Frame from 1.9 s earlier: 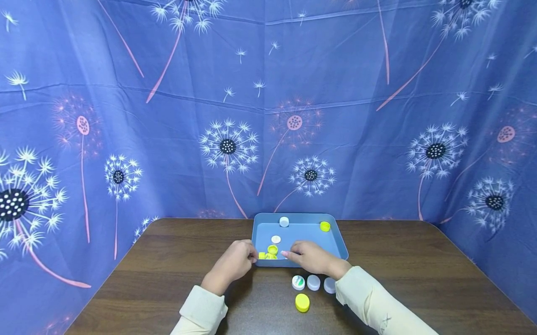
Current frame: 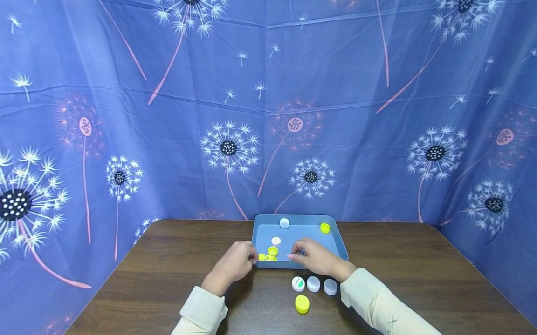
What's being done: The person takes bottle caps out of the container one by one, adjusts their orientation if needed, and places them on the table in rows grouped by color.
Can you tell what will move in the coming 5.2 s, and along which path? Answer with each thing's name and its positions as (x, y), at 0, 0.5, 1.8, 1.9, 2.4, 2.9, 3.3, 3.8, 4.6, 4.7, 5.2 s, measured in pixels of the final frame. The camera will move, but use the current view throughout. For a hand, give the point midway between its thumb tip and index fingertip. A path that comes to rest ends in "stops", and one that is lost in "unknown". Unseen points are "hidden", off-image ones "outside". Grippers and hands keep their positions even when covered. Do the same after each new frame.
white bottle cap with printed label: hidden hidden (321, 249) (324, 251) (334, 265) (343, 278) (347, 289) stops
right hand: (295, 261) (301, 259) (325, 253) (329, 254) (339, 268) (349, 282) (353, 294) (354, 297) (352, 297) (352, 296) (351, 290)

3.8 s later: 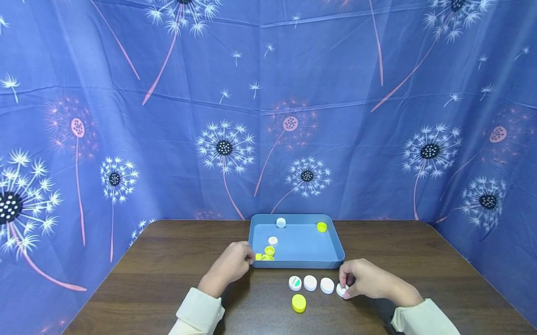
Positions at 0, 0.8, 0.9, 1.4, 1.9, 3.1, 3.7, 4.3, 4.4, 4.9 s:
right hand: (350, 296) (349, 295) (348, 295) (348, 289) (337, 266) (268, 257) (266, 260) (268, 258) stops

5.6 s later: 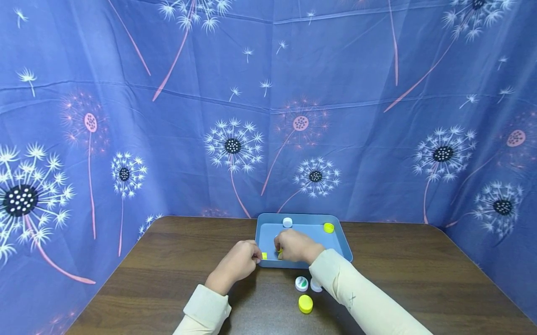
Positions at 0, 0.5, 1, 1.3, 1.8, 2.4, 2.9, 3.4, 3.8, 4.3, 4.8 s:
yellow bottle cap with printed label: (279, 253) (282, 251) (283, 250) (283, 249) (286, 244) (303, 258) (323, 282) (325, 303) (326, 307) stops
right hand: (284, 256) (285, 255) (288, 255) (288, 254) (288, 248) (306, 263) (326, 288) (327, 310) (327, 318) stops

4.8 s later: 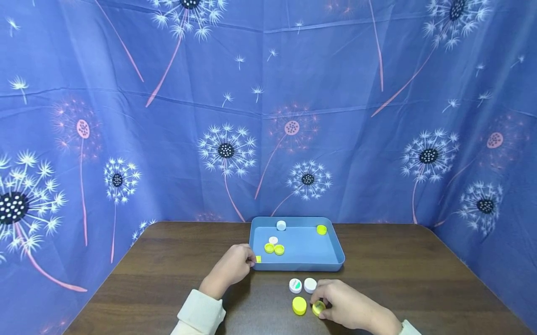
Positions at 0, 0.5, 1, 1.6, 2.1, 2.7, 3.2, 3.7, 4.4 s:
right hand: (320, 318) (318, 312) (317, 296) (297, 257) (289, 242) (282, 251) (280, 254) (282, 255) (285, 248)

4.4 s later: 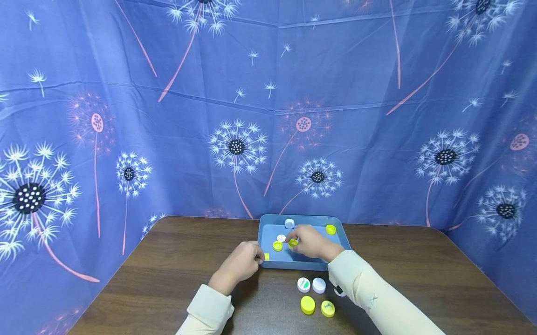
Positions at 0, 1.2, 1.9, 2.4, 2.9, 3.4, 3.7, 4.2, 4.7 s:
yellow bottle cap with printed label: (293, 243) (332, 272) (343, 302) (344, 313) stops
right hand: (294, 248) (335, 277) (348, 310) (351, 323) (352, 323) (351, 323) (351, 323) (345, 310) (316, 276)

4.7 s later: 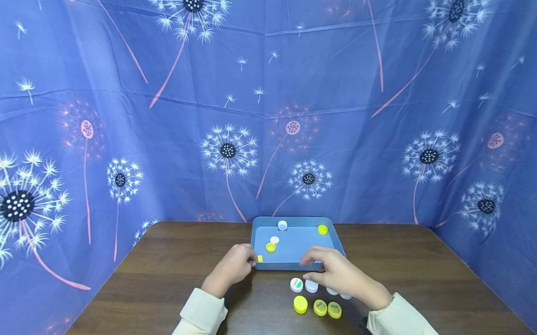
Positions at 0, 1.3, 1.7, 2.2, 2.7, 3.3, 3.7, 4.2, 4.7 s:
plain yellow bottle cap: (260, 259) (259, 255) (260, 256) (262, 255) (275, 249) (315, 261) (343, 287) (351, 309) (351, 309)
right hand: (308, 275) (262, 261) (264, 261) (266, 260) (280, 254) (317, 266) (345, 295) (359, 320) (358, 318)

